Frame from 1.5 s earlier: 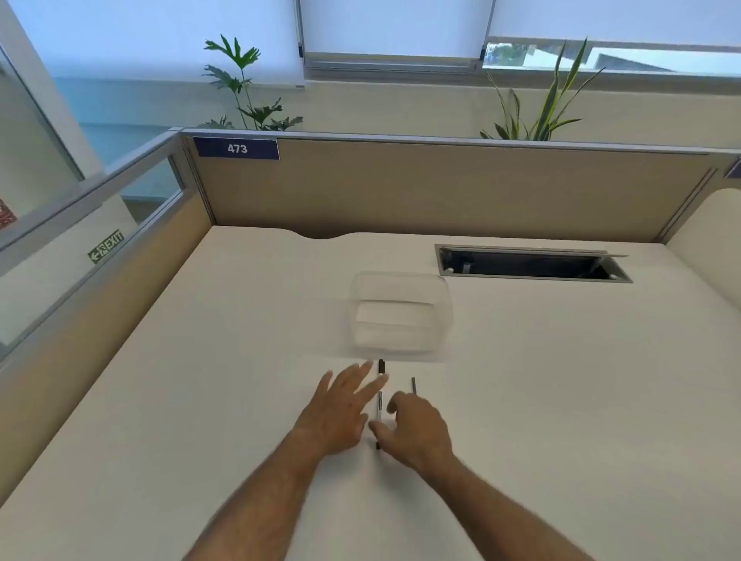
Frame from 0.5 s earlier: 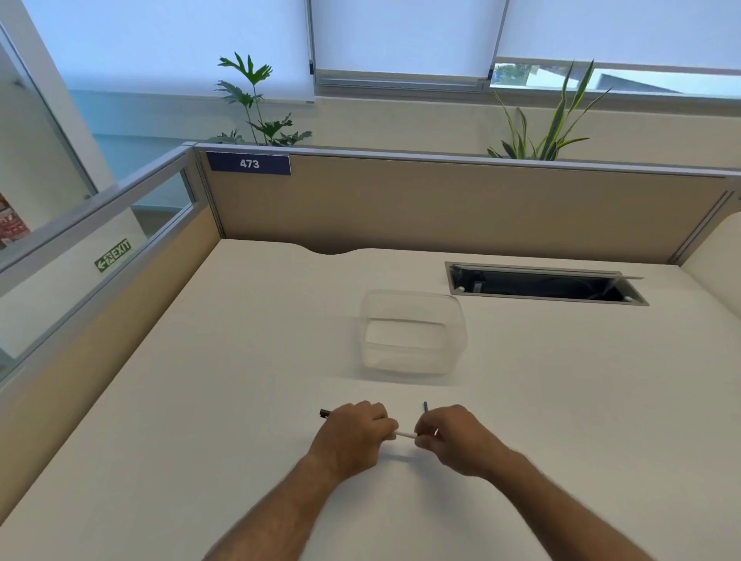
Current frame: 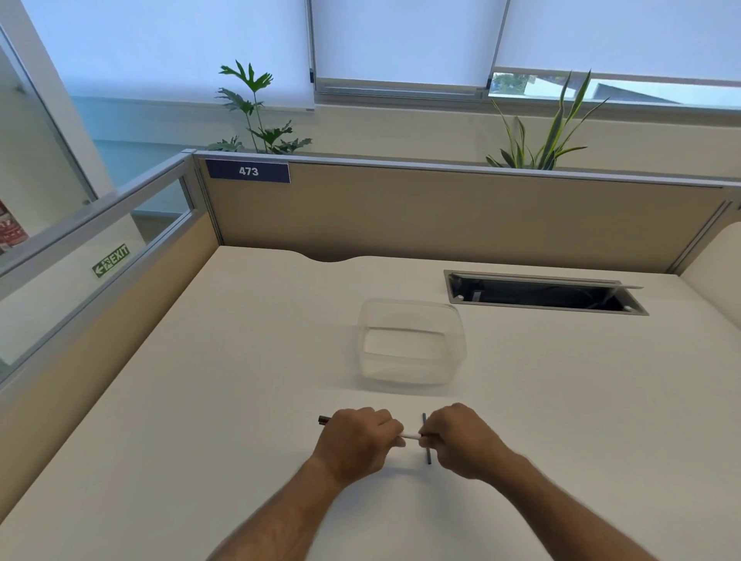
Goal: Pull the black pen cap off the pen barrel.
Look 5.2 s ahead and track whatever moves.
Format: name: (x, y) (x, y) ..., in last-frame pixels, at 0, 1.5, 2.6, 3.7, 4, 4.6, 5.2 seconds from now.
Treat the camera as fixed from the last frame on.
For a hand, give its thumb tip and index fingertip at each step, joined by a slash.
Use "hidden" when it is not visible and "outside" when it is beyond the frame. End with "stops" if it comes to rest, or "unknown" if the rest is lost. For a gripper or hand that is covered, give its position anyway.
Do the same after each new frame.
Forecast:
white pen barrel with black end: (380, 431) (385, 432) (384, 428) (379, 416) (375, 416) (368, 412) (376, 392)
short black pen cap: hidden hidden hidden hidden (433, 419) (437, 412) (465, 416)
left hand: (398, 450)/(388, 443) (404, 433)/(403, 431) (415, 430)/(409, 427) (404, 415)/(409, 416) (409, 413)/(413, 413) (407, 406)/(406, 408) (396, 376)/(398, 380)
right hand: (424, 432)/(420, 436) (431, 431)/(431, 440) (436, 429)/(434, 438) (428, 420)/(423, 422) (424, 433)/(421, 400) (439, 414)/(433, 411) (461, 429)/(466, 423)

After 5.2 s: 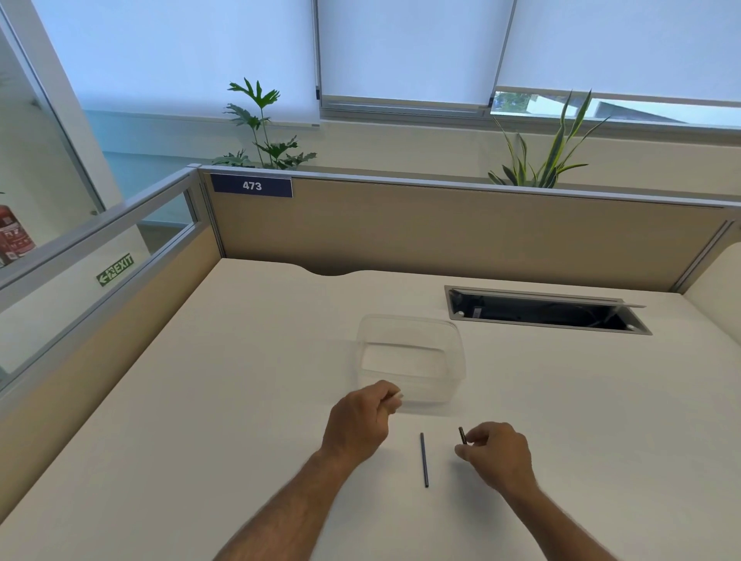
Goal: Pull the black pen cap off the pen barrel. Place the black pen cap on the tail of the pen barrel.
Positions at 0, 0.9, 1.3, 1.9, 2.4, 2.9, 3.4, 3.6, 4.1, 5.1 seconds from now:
white pen barrel with black end: (373, 411) (385, 412) (401, 407) (426, 410) (420, 411) (404, 416) (409, 414) (410, 413) (412, 407) (404, 422)
short black pen cap: (463, 437) hidden hidden (463, 466) hidden hidden hidden hidden hidden hidden
left hand: (393, 394)/(395, 399) (398, 392)/(388, 390) (389, 381)/(377, 379) (406, 443)/(401, 435) (383, 460)/(352, 409) (382, 467)/(346, 431) (381, 466)/(346, 430) (381, 465)/(346, 416) (381, 463)/(349, 407) (381, 463)/(348, 407)
right hand: (460, 451)/(464, 444) (440, 449)/(453, 435) (414, 446)/(411, 439) (434, 398)/(436, 394) (417, 399)/(420, 394) (400, 405)/(403, 399) (404, 404)/(407, 394) (404, 403)/(409, 390) (406, 404)/(412, 398) (400, 414)/(401, 415)

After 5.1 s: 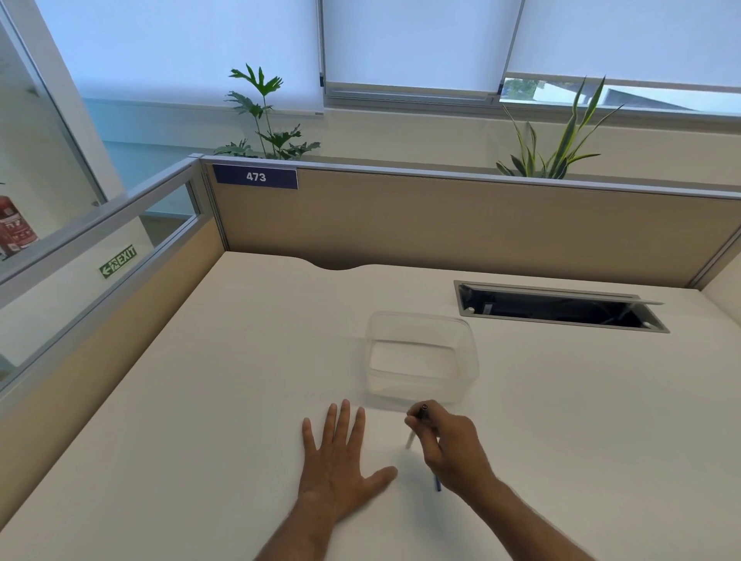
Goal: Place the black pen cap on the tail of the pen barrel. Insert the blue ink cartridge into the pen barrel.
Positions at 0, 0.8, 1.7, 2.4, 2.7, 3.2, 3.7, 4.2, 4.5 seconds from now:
white pen barrel with black end: (417, 426) (424, 405) (425, 417) (438, 394) (450, 384) (421, 406) (418, 398) (386, 381) (382, 379)
thin black ink cartridge: hidden hidden (405, 436) (398, 427) (405, 419) (399, 392) (411, 384) (425, 354) (420, 347)
left hand: (392, 466)/(357, 407) (393, 466)/(358, 408) (392, 463)/(360, 407) (404, 429)/(403, 423) (414, 415)/(417, 417) (402, 387)/(409, 382) (419, 381)/(426, 381) (387, 366)/(373, 353) (383, 358)/(381, 353)
right hand: (413, 417)/(414, 418) (422, 400)/(421, 398) (425, 405)/(425, 406) (441, 380)/(438, 383) (464, 372)/(466, 372) (428, 421)/(436, 417) (413, 405)/(410, 395) (432, 358)/(430, 353) (431, 345)/(427, 344)

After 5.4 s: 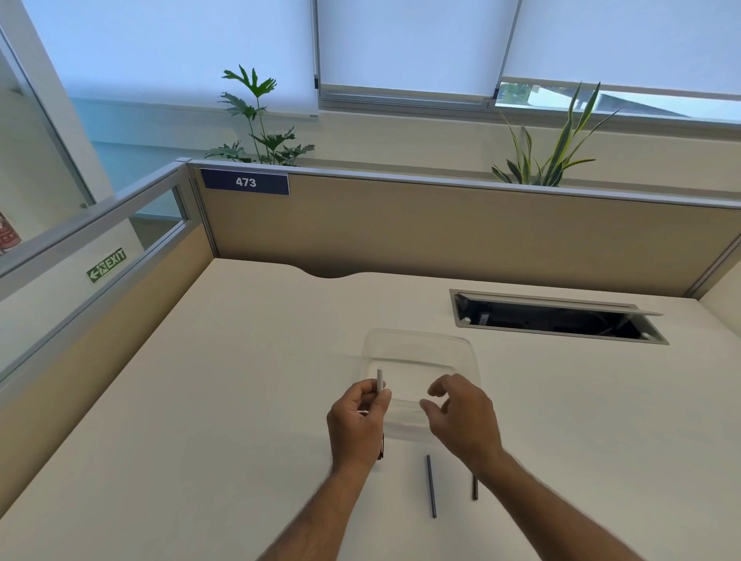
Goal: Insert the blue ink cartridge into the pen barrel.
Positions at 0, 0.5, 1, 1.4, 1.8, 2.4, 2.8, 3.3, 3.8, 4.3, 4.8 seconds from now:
white pen barrel with black end: (381, 413) (383, 419) (383, 427) (383, 433) (389, 426) (394, 429) stops
blue ink cartridge: (431, 486) (431, 486) (430, 488) (433, 469) (443, 385) (433, 366) (431, 369) (422, 381) hidden hidden hidden
left hand: (386, 390)/(385, 385) (390, 394)/(388, 389) (391, 403)/(389, 398) (392, 408)/(393, 404) (399, 410)/(406, 401) (408, 412)/(413, 398) (409, 415)/(412, 399) (411, 411)/(415, 396) (409, 412)/(413, 396) (411, 418)/(416, 402) (410, 419)/(415, 401)
right hand: (422, 403)/(430, 396) (415, 442)/(431, 443) (432, 502)/(443, 497) (437, 473)/(444, 483) (438, 396)/(439, 386) (429, 372)/(432, 365) (426, 376)/(429, 368) (416, 390)/(421, 382) (423, 397)/(430, 395) (471, 479)/(494, 479) (486, 491)/(490, 505)

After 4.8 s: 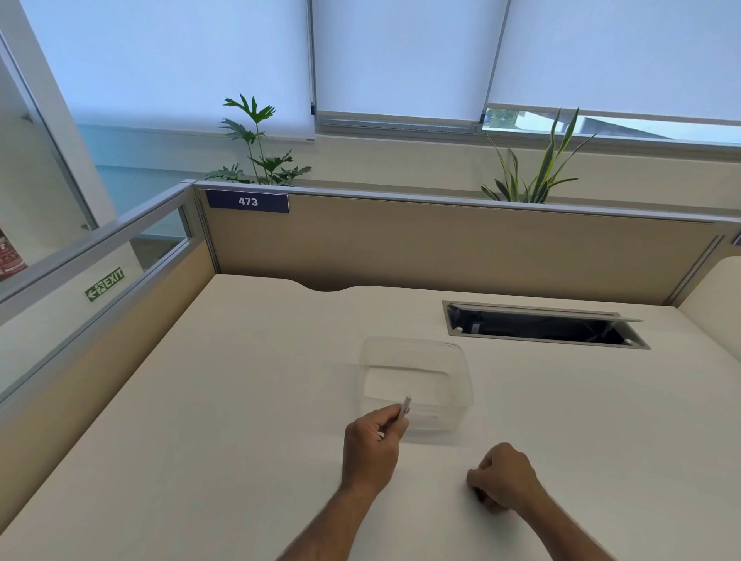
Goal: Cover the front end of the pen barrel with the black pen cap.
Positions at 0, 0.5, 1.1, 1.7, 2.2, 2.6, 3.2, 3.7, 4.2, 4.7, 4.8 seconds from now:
white pen barrel with black end: (388, 430) (384, 435) (387, 449) (388, 452) (388, 455) (392, 457) (392, 458) (392, 455) (394, 454) stops
short black pen cap: (476, 487) (455, 445) (450, 429) (451, 433) (451, 435) (451, 440) (449, 444) hidden hidden hidden hidden
left hand: (405, 418)/(409, 400) (398, 425)/(407, 410) (408, 440)/(416, 437) (409, 445)/(416, 444) (407, 444)/(414, 452) (412, 448)/(421, 452) (415, 448)/(420, 458) (422, 445)/(421, 451) (428, 447)/(437, 442) stops
right hand: (479, 488)/(483, 500) (448, 455)/(449, 450) (437, 437)/(434, 429) (438, 442)/(433, 437) (440, 444)/(432, 439) (432, 458)/(429, 437) (443, 455)/(436, 445) (443, 448)/(436, 449) (448, 448)/(439, 448) stops

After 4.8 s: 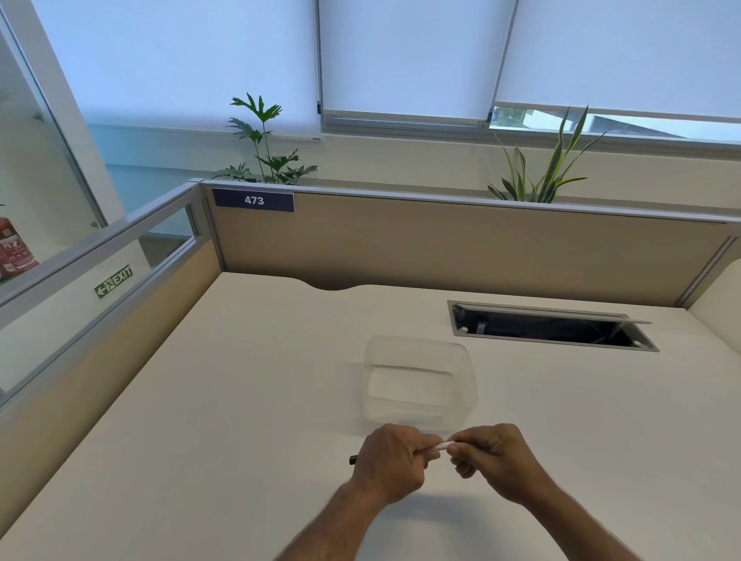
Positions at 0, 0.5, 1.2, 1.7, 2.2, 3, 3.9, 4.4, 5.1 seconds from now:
white pen barrel with black end: (402, 452) (403, 442) (405, 452) (401, 438) (401, 453) (393, 438) (394, 442) (397, 455) (402, 445)
left hand: (435, 447)/(443, 443) (437, 443)/(446, 433) (427, 442)/(431, 460) (433, 444)/(430, 437) (427, 439)/(427, 464) (431, 441)/(424, 439) (435, 448)/(425, 445) (427, 442)/(422, 467) (436, 444)/(432, 455)
right hand: (452, 445)/(445, 450) (449, 427)/(468, 477) (452, 431)/(466, 466) (444, 424)/(464, 472) (448, 431)/(452, 461) (441, 419)/(454, 473) (441, 431)/(460, 468) (447, 437)/(453, 451) (447, 424)/(464, 462)

